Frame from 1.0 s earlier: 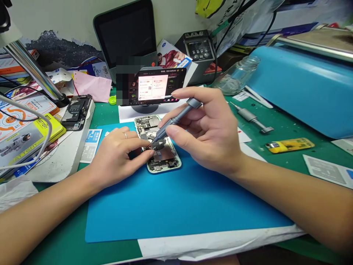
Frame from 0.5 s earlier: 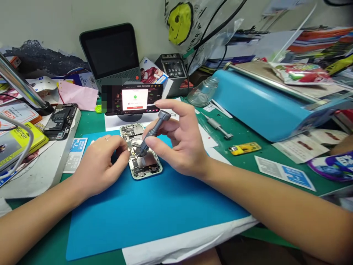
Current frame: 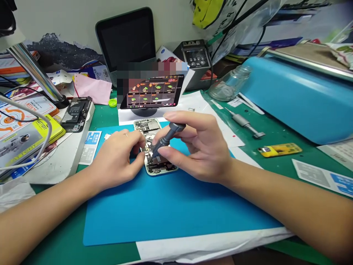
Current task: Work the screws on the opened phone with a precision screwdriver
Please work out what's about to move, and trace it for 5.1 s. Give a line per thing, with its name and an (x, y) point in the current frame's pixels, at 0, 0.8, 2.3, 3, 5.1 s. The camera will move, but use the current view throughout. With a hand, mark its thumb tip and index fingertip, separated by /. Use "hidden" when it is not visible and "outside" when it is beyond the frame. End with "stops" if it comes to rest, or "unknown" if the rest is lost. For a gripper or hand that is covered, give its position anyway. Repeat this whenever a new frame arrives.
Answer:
dark grey precision screwdriver: (164, 141) (158, 147) (158, 149) (157, 150) hidden
left hand: (142, 152)/(141, 153) (142, 153)/(141, 156) (141, 152)/(142, 155) (159, 164)/(148, 163) (151, 155)/(146, 160)
right hand: (160, 151)/(163, 121) (158, 158)/(154, 130) (163, 152)/(146, 138) (156, 152)/(144, 146) unknown

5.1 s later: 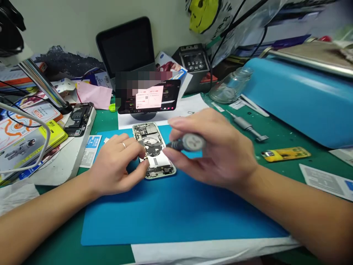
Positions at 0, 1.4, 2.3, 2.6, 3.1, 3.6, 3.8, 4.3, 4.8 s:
dark grey precision screwdriver: hidden (190, 124) (235, 115) (230, 117) (234, 117) (232, 126) (217, 124) (208, 122) (217, 131)
left hand: (147, 159)/(142, 164) (126, 138)/(120, 129) (115, 134)/(106, 128) (114, 133)/(105, 128) (120, 130)/(107, 131) (118, 133)/(111, 128) (119, 133)/(110, 126) (173, 169)/(159, 156) (213, 223)/(187, 177)

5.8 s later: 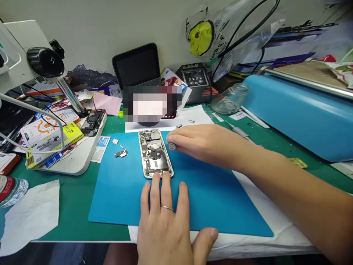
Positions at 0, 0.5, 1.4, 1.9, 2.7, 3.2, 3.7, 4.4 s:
dark grey precision screwdriver: (172, 145) (176, 150) (183, 158) (186, 149) stops
grey precision screwdriver with ringed handle: (179, 126) (179, 126) (183, 128) (185, 130) (185, 135) (187, 129) (183, 128) (189, 131)
left hand: (216, 226)/(186, 183) (205, 212)/(185, 184) (213, 216)/(194, 189) (202, 209)/(188, 175) (219, 225)/(194, 183) (218, 225)/(195, 185) (220, 227)/(196, 185) (221, 229)/(198, 187)

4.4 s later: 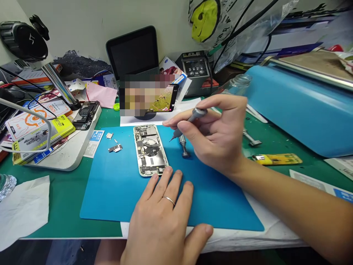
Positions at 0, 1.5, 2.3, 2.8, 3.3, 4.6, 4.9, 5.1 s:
grey precision screwdriver with ringed handle: (186, 124) (159, 147) (146, 132) (153, 133) (155, 133) (150, 131) (151, 132) (152, 128)
left hand: (213, 224)/(193, 182) (214, 250)/(200, 187) (206, 224)/(199, 191) unknown
right hand: (178, 125)/(195, 111) (150, 157)/(152, 132) (149, 156)/(152, 127) (158, 158)/(158, 126) (156, 158)/(154, 130) (156, 158)/(157, 123) (156, 159)/(157, 126) (157, 155)/(159, 121)

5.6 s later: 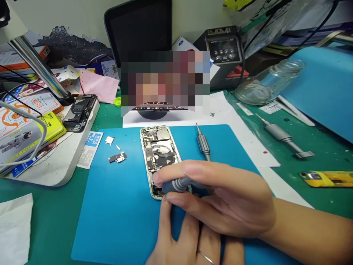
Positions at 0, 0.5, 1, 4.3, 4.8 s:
grey precision screwdriver with ringed handle: (178, 185) (174, 187) (174, 189) stops
left hand: (226, 236)/(231, 232) (227, 237)/(228, 228) (220, 233)/(222, 227) unknown
right hand: (170, 193)/(182, 157) (171, 196)/(163, 178) (169, 196)/(152, 193) (171, 190)/(154, 187) (168, 192)/(152, 188)

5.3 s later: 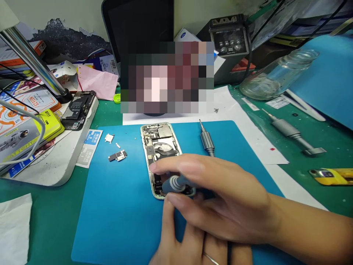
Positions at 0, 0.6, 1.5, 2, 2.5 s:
grey precision screwdriver with ringed handle: (176, 183) (182, 174) (170, 176) (165, 172) (165, 172)

